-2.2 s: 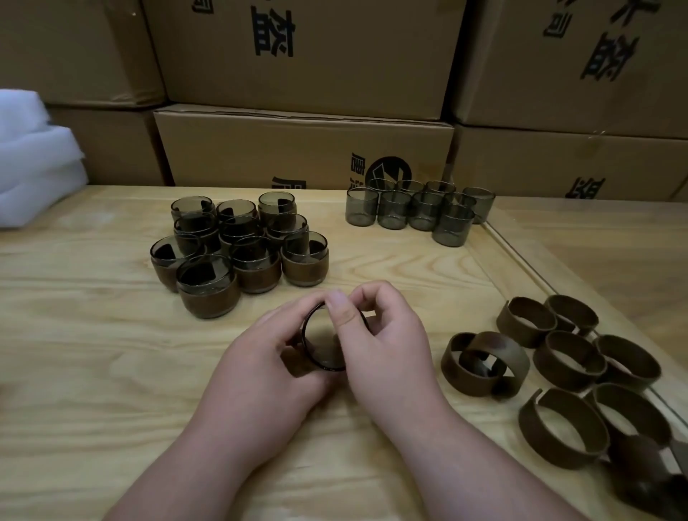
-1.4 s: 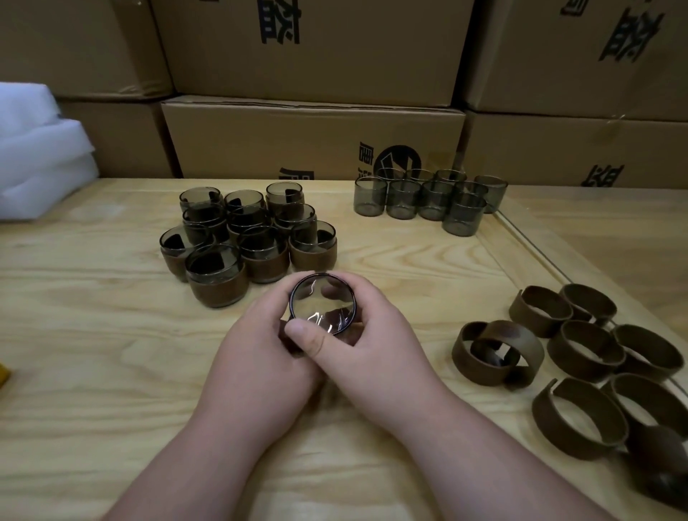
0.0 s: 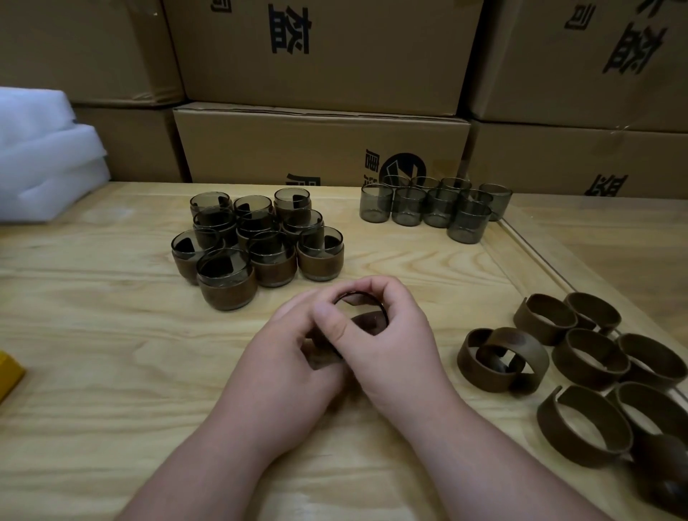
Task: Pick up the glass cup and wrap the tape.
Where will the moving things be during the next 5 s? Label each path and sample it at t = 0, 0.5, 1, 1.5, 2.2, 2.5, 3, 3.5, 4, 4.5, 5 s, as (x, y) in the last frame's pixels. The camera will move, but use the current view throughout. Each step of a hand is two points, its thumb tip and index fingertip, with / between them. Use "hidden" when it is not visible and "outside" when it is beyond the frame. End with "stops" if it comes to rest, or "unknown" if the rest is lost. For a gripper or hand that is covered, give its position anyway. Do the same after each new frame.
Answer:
smoky glass cup: (349, 327) (324, 298) (341, 331) (348, 315) (344, 315) (333, 300) (347, 324) (343, 322) (349, 323) (355, 342) (330, 321)
left hand: (343, 362)/(374, 292) (365, 329)/(314, 274) (339, 330)/(337, 305) (373, 353)/(333, 280) (324, 300)/(338, 313) (346, 304)/(318, 282) (364, 335)/(338, 272) (331, 306)/(340, 303) (368, 338)/(340, 281) (348, 330)/(361, 311) (323, 305)/(333, 264)
right hand: (320, 318)/(342, 287) (333, 308)/(330, 276) (372, 299)/(350, 251) (374, 297)/(356, 239) (388, 285)/(373, 230) (369, 288)/(365, 229) (378, 290)/(377, 225) (375, 288)/(382, 224) (364, 297)/(388, 219) (396, 289)/(370, 242) (407, 281)/(360, 285)

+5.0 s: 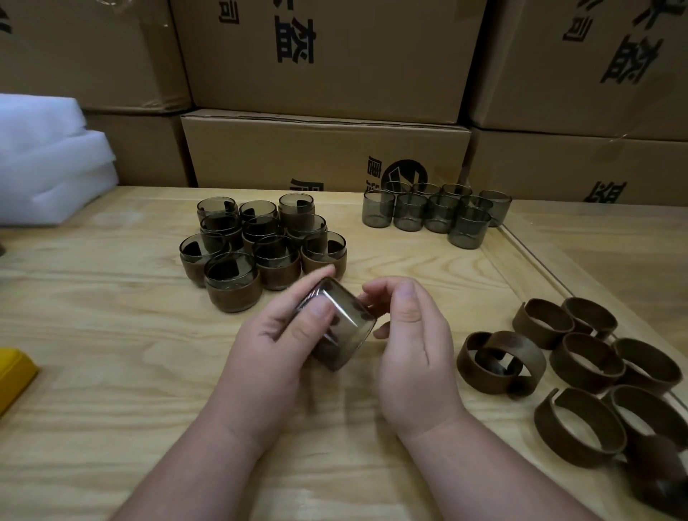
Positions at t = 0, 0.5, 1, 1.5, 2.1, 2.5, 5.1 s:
smoky glass cup: (334, 323) (342, 330) (348, 333) (348, 334) (347, 335) (340, 324) (325, 339)
brown C-shaped tape band: (517, 361) (517, 361) (517, 361) (521, 368) (511, 318) (436, 228) (331, 322)
left hand: (328, 307)/(338, 268) (375, 359)/(331, 262) (377, 355)/(339, 270) (378, 370)/(336, 278) (378, 368)/(350, 304) (377, 361)/(345, 294) (354, 360)/(347, 301)
right hand: (408, 285)/(363, 289) (378, 301)/(373, 279) (413, 215)/(415, 226) (493, 370)/(471, 324) (467, 356)/(475, 308) (427, 183)/(402, 239) (344, 316)/(315, 267)

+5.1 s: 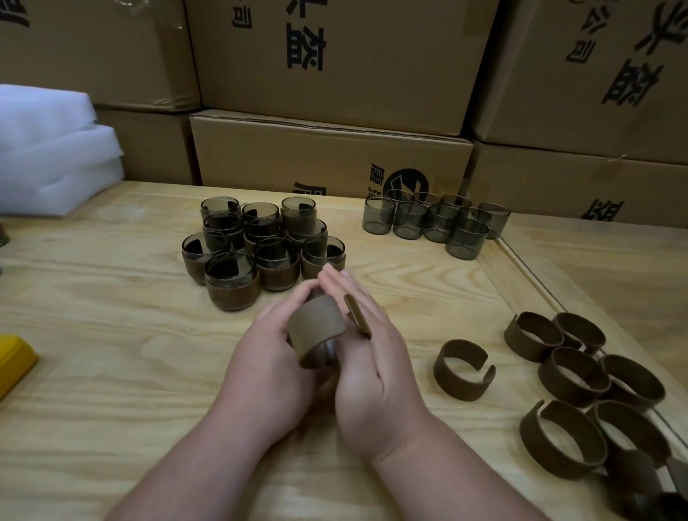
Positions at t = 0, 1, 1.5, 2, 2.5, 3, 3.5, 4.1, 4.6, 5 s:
smoky glass cup: (319, 342) (345, 345) (345, 345) (345, 345) (345, 345) (350, 343) (331, 332) (347, 316) (332, 297) (331, 294)
brown C-shaped tape band: (326, 325) (375, 294) (317, 286) (328, 298) (351, 312) (353, 317) (329, 328) (348, 316) (333, 297) (332, 295)
left hand: (347, 364)/(343, 305) (342, 334)/(325, 266) (313, 315)/(302, 269) (325, 315)/(314, 280) (339, 336)/(339, 291) (333, 311)/(340, 281) (331, 313)/(337, 291) (318, 320)/(329, 286) (301, 302)/(314, 278) (306, 297)/(312, 280)
right hand: (340, 320)/(314, 271) (381, 303)/(382, 283) (325, 307)/(342, 253) (333, 330)/(345, 279) (357, 337)/(366, 310) (385, 308)/(371, 324) (352, 303)/(339, 299) (379, 289)/(358, 287) (370, 293)/(349, 279) (370, 286)/(342, 285)

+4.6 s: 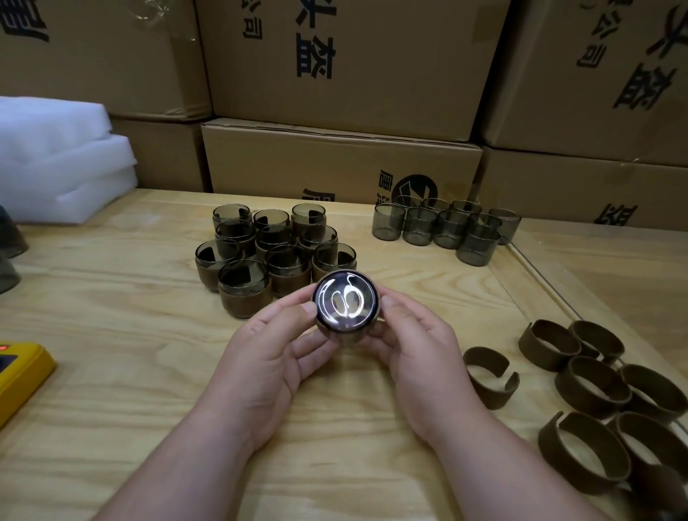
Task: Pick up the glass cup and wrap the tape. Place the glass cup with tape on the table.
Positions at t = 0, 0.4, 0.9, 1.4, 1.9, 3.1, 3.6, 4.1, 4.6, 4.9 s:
smoky glass cup: (346, 305) (345, 303) (349, 304) (348, 303) (329, 325) (275, 328) (184, 298) (197, 292) stops
brown C-shaped tape band: (346, 305) (345, 303) (349, 305) (348, 304) (327, 327) (269, 330) (184, 309) (199, 303) stops
left hand: (315, 310)/(327, 286) (320, 306)/(325, 288) (315, 309)/(324, 288) (315, 310)/(325, 283) (302, 301)/(324, 290) (307, 334)/(283, 292) (213, 289)/(168, 277) (219, 340)/(151, 294) unknown
right hand: (383, 301)/(362, 287) (384, 295)/(355, 293) (383, 297)/(361, 285) (378, 301)/(371, 278) (305, 358)/(323, 286) (321, 357)/(309, 317) (323, 354)/(316, 339) (325, 361)/(316, 338) unknown

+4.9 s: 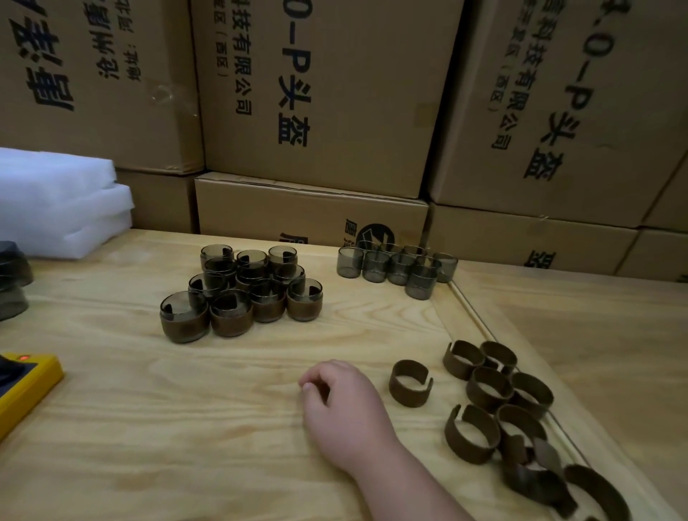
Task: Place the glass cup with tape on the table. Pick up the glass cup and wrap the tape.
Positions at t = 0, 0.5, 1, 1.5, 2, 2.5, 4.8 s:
smoky glass cup: (421, 281) (421, 281) (421, 281) hidden hidden hidden (433, 319)
smoky glass cup: (400, 270) (400, 270) (400, 270) (400, 270) hidden hidden (393, 297)

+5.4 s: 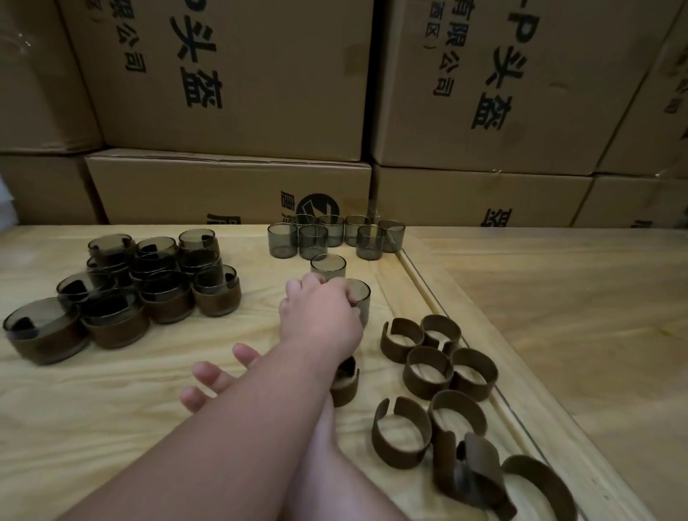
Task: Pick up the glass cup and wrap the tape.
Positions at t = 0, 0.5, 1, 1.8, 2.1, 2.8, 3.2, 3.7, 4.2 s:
smoky glass cup: (351, 302) (170, 317) (184, 332) (180, 324) (189, 327) (198, 325) (181, 334) (190, 335) (196, 348)
left hand: (356, 301)/(354, 290) (148, 314)/(147, 308) (185, 319)/(179, 295) (224, 344)/(183, 298) (216, 355)/(188, 295) (161, 318)/(194, 297) (148, 303)/(182, 292) (161, 299)/(197, 293) (174, 304)/(211, 299)

